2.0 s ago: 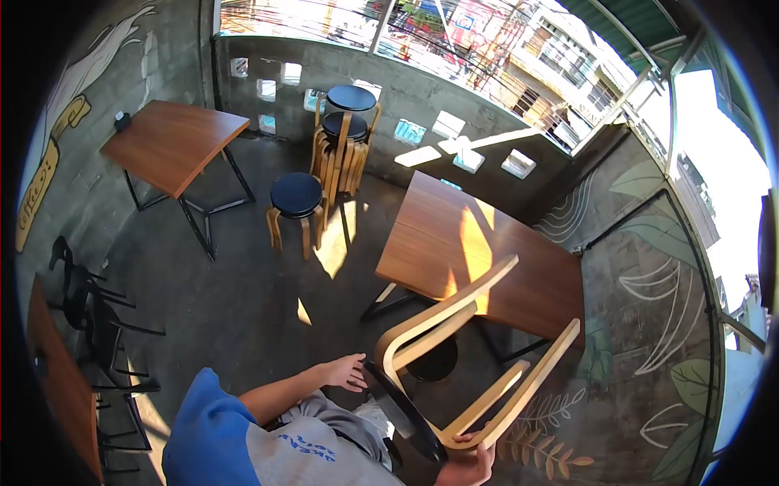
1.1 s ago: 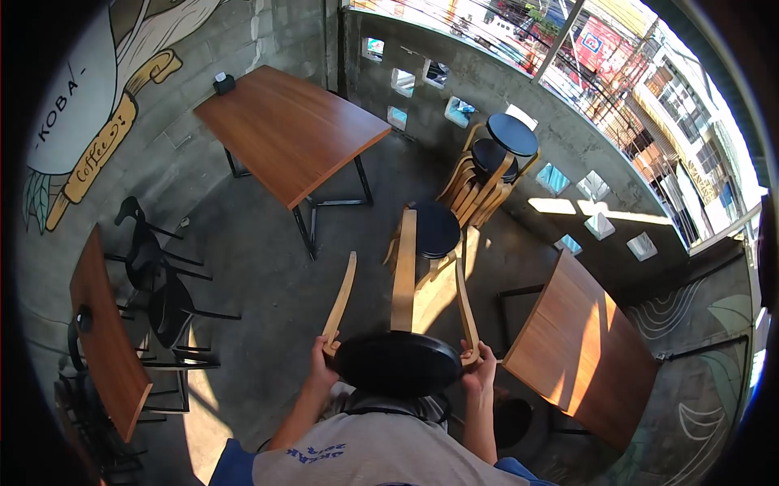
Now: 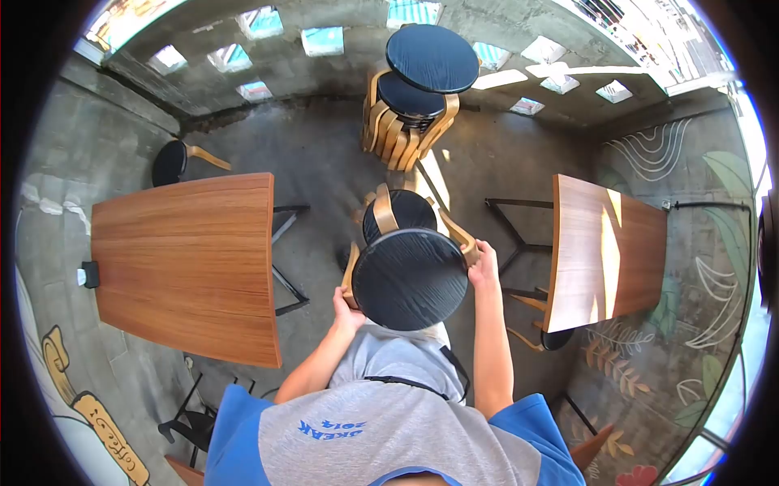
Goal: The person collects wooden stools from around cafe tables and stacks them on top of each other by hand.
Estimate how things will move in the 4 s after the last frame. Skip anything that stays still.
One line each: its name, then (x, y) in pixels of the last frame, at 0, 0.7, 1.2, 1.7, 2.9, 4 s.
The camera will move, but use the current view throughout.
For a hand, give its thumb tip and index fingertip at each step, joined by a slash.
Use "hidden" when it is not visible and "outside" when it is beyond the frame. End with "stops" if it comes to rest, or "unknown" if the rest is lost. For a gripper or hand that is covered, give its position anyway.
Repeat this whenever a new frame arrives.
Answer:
wooden stool with round black seat: (409, 275) (402, 225) (414, 221) (424, 247) stops
left hand: (345, 285)/(359, 282) (352, 228)/(359, 240) (381, 241)/(372, 240) (463, 317)/(462, 315) (539, 446)/(548, 448) (596, 375)/(596, 370)
right hand: (477, 239)/(465, 238) (442, 222)/(441, 224) (442, 256)/(438, 253) (495, 320)/(491, 314) (514, 455)/(516, 450) (577, 412)/(575, 409)

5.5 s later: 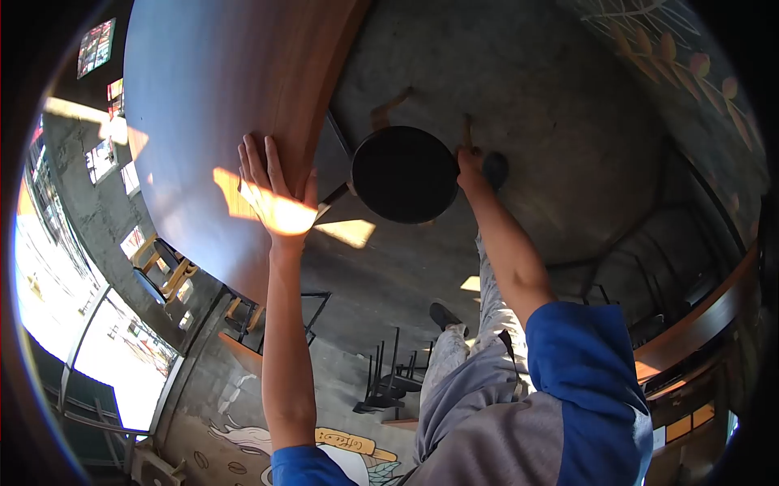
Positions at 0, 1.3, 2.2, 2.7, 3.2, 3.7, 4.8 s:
wooden stool with round black seat: (405, 171) outside (322, 424) (285, 405) (255, 384) (234, 363) (215, 335)
left hand: (311, 169)/(272, 136) (419, 376)/(424, 363) (352, 398)/(351, 395) (298, 402)/(298, 401) (275, 373)/(274, 374) (260, 351)/(258, 356) (241, 340)/(239, 337)
right hand: (456, 148)/(471, 148) outside (309, 443)/(290, 431) (272, 396)/(266, 381) (230, 372)/(230, 363) (206, 344)/(210, 340) (189, 308)/(193, 308)

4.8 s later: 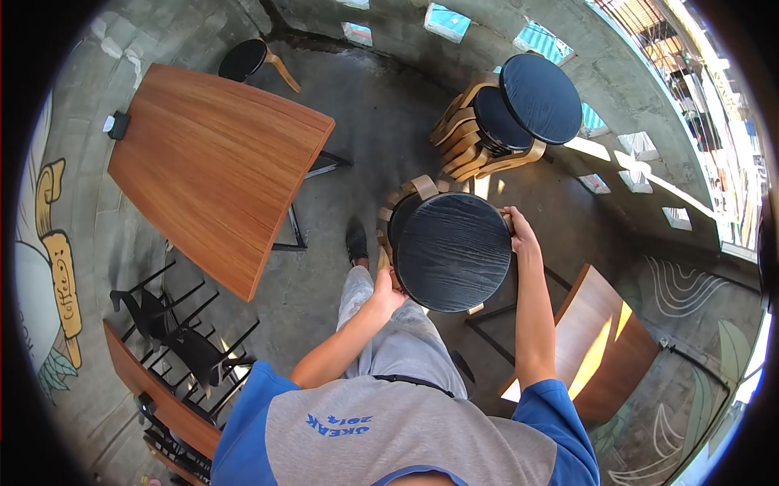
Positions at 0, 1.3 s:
wooden stool with round black seat: (452, 250) (410, 237)
left hand: (392, 263)/(403, 263) (374, 256)/(381, 253)
right hand: (505, 205)/(497, 210) (407, 258)/(406, 254)

